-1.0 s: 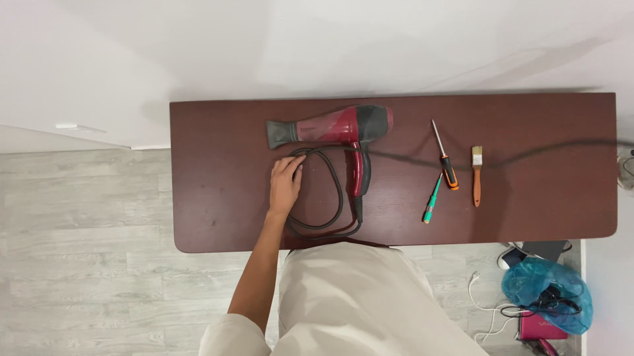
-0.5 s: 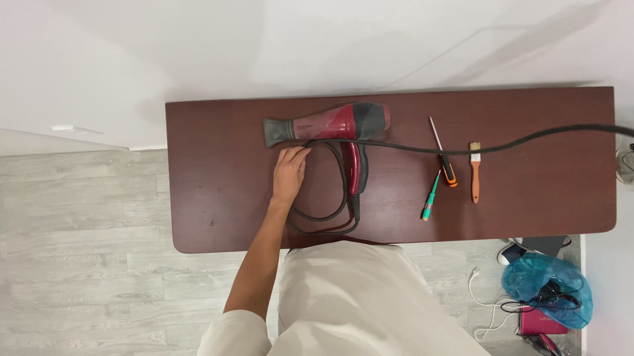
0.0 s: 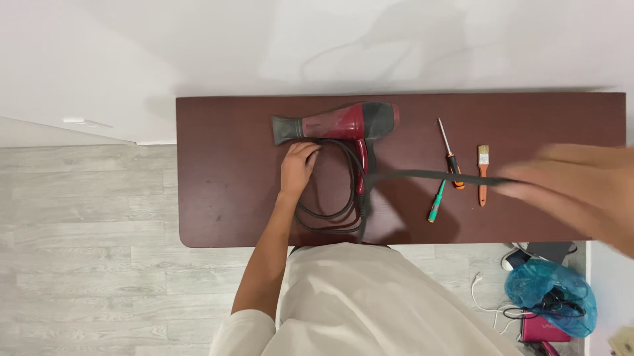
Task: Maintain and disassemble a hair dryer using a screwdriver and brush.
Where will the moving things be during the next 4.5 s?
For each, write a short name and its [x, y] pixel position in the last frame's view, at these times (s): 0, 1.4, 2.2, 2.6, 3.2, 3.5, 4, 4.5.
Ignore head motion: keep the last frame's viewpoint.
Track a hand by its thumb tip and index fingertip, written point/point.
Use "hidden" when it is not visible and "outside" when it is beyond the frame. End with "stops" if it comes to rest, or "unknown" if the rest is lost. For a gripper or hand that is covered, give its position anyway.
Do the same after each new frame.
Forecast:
black hair dryer power cord with white plug: [339, 188] [323, 183] stops
left hand: [315, 153]/[320, 146] [284, 212]/[293, 201] [283, 180]/[274, 165] [288, 180]/[272, 159] [289, 185]/[275, 160] [295, 184]/[275, 161] [295, 186]/[273, 162] [270, 182]/[266, 170]
right hand: [526, 191]/[492, 176] [361, 200]/[354, 206] [326, 206]/[324, 218] [331, 199]/[333, 205] [338, 186]/[335, 183] [326, 202]/[326, 202] [342, 205]/[339, 206] [379, 187]/[376, 190]

